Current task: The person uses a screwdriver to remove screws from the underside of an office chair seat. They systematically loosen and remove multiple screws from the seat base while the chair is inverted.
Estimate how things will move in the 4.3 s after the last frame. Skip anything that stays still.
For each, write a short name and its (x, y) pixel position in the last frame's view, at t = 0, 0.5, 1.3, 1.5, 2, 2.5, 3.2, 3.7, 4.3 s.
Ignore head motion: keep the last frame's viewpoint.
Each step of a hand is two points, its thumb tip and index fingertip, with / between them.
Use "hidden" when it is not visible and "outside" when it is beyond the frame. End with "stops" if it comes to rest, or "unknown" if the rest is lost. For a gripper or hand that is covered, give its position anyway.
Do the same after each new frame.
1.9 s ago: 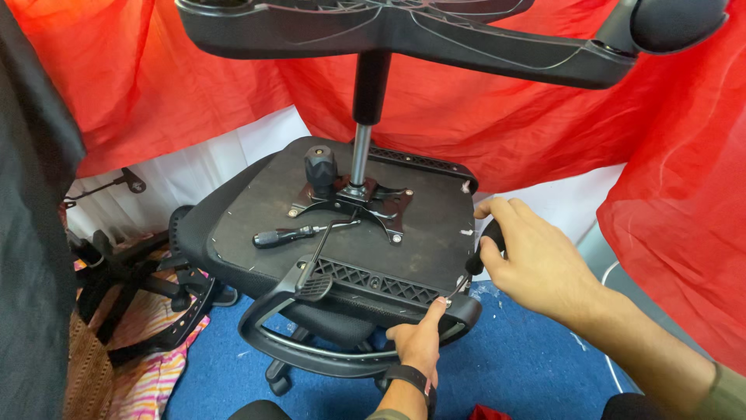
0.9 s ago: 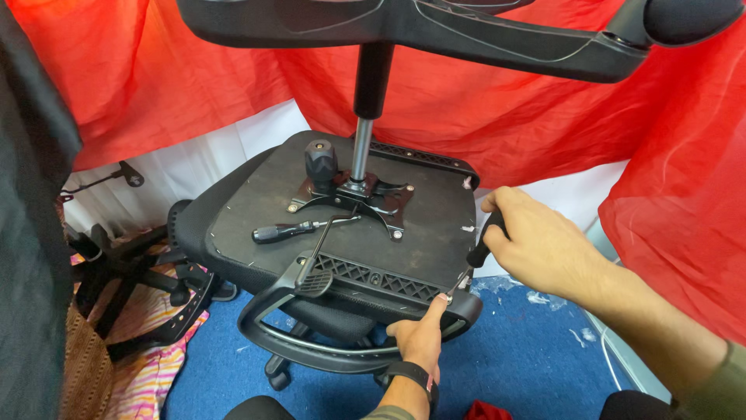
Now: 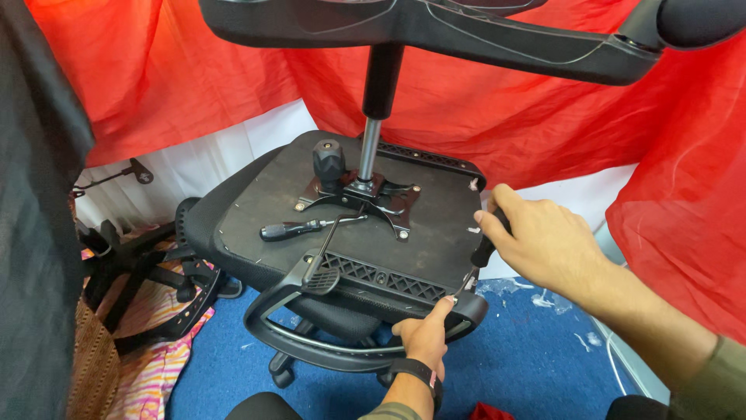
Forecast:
right hand: (487, 223)/(504, 217) (477, 231)/(507, 226) (483, 215)/(503, 218) (482, 225)/(489, 209) (471, 234)/(475, 222) (492, 220)/(502, 211) (490, 235)/(519, 229) (491, 226)/(507, 223) (471, 233)/(501, 224)

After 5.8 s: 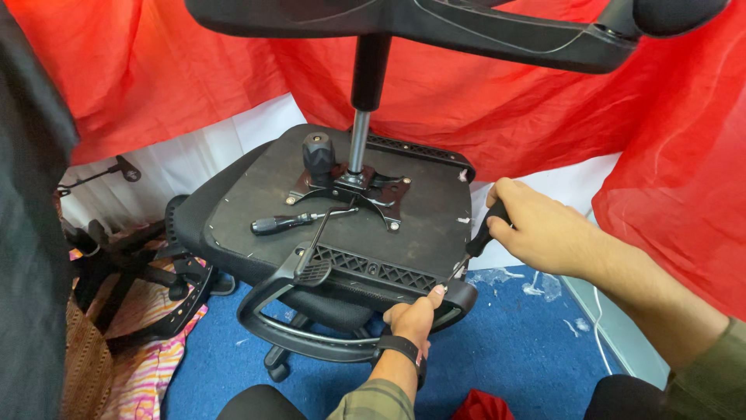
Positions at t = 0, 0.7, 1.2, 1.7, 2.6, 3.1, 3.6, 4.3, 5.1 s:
left hand: (440, 287)/(401, 315) (440, 300)/(426, 320) (436, 302)/(441, 284) (447, 305)/(440, 278) (448, 304)/(440, 274) (447, 292)/(437, 272) (435, 291)/(423, 302) (437, 291)/(425, 311) (438, 296)/(430, 301)
right hand: (492, 220)/(495, 205) (488, 228)/(492, 206) (501, 214)/(508, 208) (484, 215)/(487, 195) (481, 219)/(487, 201) (491, 221)/(488, 209) (482, 222)/(512, 216) (468, 218)/(477, 200) (467, 225)/(504, 221)

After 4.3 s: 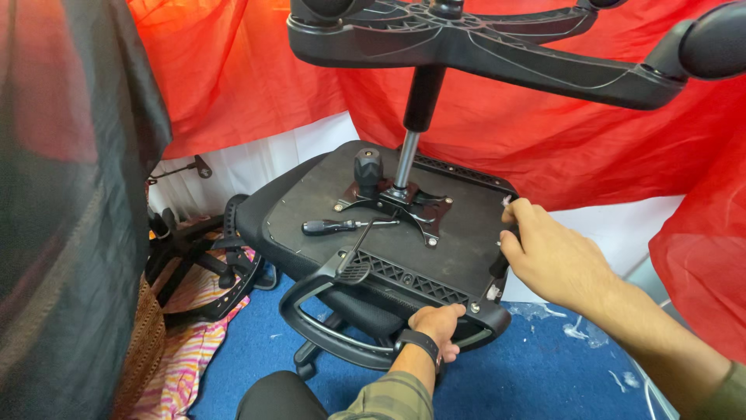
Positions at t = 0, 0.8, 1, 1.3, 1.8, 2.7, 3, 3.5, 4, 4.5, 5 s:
large black-handled screwdriver: (500, 265) (503, 267) (500, 266) (498, 269) (480, 275) (485, 274) (491, 269) stops
left hand: (463, 303)/(449, 322) (463, 307)/(455, 312) (462, 306)/(453, 314) (461, 306)/(453, 312) (447, 310)/(436, 310) (446, 301)/(415, 324) (446, 298)/(420, 318) (447, 303)/(429, 321) (447, 301)/(418, 318) (449, 302)/(422, 316) (456, 299)/(421, 315)
right hand: (500, 231)/(511, 216) (499, 239)/(536, 240) (507, 231)/(524, 228) (495, 241)/(516, 232) (472, 250)/(481, 230) (483, 246)/(514, 241) (503, 242)/(505, 224) (500, 255)/(495, 228) (499, 255)/(493, 223) (494, 246)/(506, 229) (496, 242)/(509, 227)

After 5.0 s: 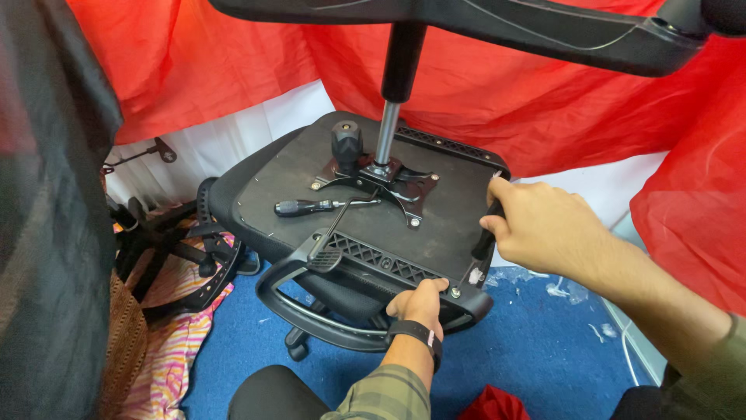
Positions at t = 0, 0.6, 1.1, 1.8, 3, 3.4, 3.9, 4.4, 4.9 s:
large black-handled screwdriver: (481, 249) (490, 246) (486, 243) (376, 209) (342, 201) (342, 198) (339, 198) (324, 203) (327, 203)
left hand: (445, 281)/(411, 299) (449, 278)/(412, 300) (454, 278)/(424, 305) (326, 272)/(312, 267) (355, 249)/(320, 243) (355, 248)/(321, 244) (356, 249)/(319, 243) (357, 250)/(317, 243) (362, 252)/(319, 243)
right hand: (486, 222)/(499, 204) (497, 234)/(499, 220) (482, 236)/(488, 213) (401, 204)/(392, 182) (345, 186)/(353, 172) (339, 177)/(352, 165) (347, 178)/(354, 163) (327, 194)/(339, 179) (324, 189)/(345, 178)

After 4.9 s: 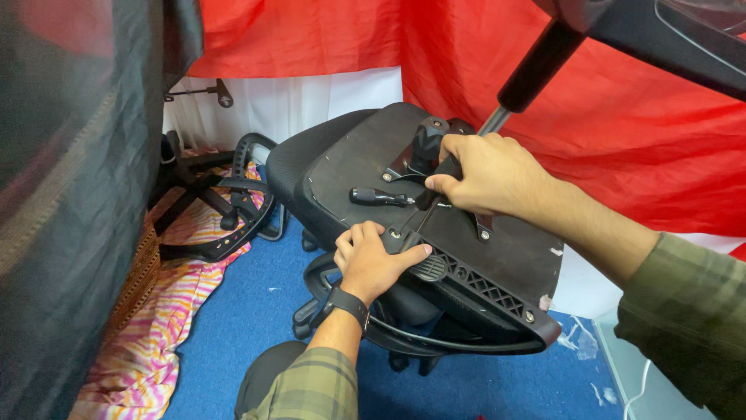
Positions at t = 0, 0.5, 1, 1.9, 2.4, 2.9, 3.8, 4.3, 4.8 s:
large black-handled screwdriver: (427, 198) (426, 192) (425, 193) (424, 192) (416, 191) (427, 193) (430, 197) (438, 202) (519, 222)
left hand: (431, 256)/(381, 234) (430, 254)/(380, 229) (430, 255)/(383, 231) (432, 255)/(384, 231) (432, 252)/(385, 229) (430, 253)/(385, 231) (432, 263)/(383, 236) (432, 263)/(384, 236) (376, 270)/(360, 253)
right hand: (431, 183)/(452, 177) (424, 173)/(456, 166) (438, 176)/(439, 149) (430, 173)/(442, 154) (407, 164)/(442, 151) (437, 190)/(431, 170) (438, 190)/(442, 167) (436, 194)/(454, 173) (568, 211)/(560, 217)

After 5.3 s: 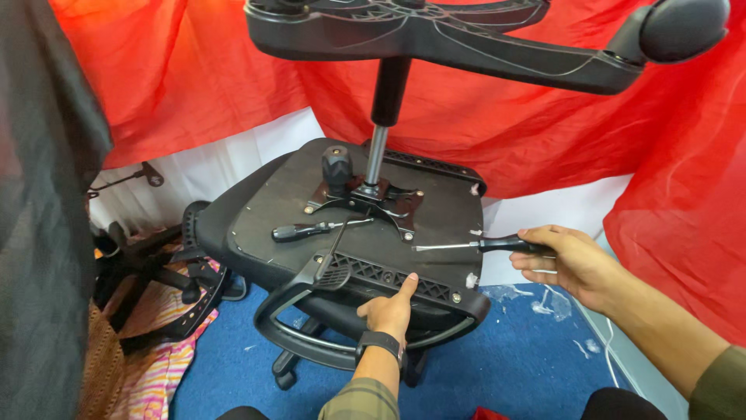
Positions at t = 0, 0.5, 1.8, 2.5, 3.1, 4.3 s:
large black-handled screwdriver: (486, 245) (493, 263) (465, 260) (460, 258) (457, 263) (447, 251)
left hand: (415, 278)/(370, 312) (407, 271)/(366, 299) (424, 291)/(383, 318) (432, 298)/(384, 317) (430, 295)/(394, 311) (427, 294)/(395, 307)
right hand: (529, 233)/(520, 238) (514, 247)/(525, 244) (474, 250)/(480, 225) (466, 243)/(481, 223) (461, 256)/(465, 233) (452, 228)/(449, 203)

